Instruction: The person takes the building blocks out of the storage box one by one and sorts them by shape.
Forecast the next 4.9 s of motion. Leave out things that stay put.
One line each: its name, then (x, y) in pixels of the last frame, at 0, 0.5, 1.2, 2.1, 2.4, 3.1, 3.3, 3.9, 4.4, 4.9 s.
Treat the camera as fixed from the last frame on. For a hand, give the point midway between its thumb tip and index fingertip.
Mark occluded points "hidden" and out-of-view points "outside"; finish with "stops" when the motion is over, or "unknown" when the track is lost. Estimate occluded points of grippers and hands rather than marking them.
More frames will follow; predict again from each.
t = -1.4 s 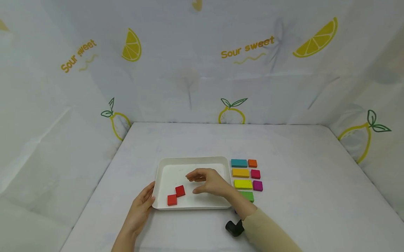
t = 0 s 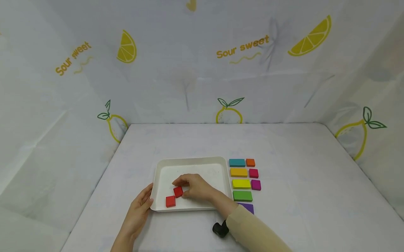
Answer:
dark red square block: (178, 192) (179, 190) (198, 174) (249, 182) (256, 188) (258, 195) stops
right hand: (181, 191) (182, 189) (203, 174) (255, 181) (261, 188) (263, 193) stops

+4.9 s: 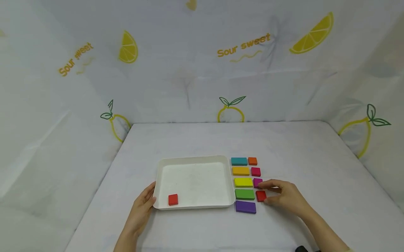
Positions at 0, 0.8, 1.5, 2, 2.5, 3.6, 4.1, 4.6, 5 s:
bright red square block: (173, 200) (173, 200) (173, 200) (173, 200) (173, 200) (232, 186) (259, 198) (263, 205) (261, 207)
right hand: (264, 193) (215, 188) (175, 197) (174, 201) (175, 201) (236, 187) (263, 198) (268, 206) (269, 204)

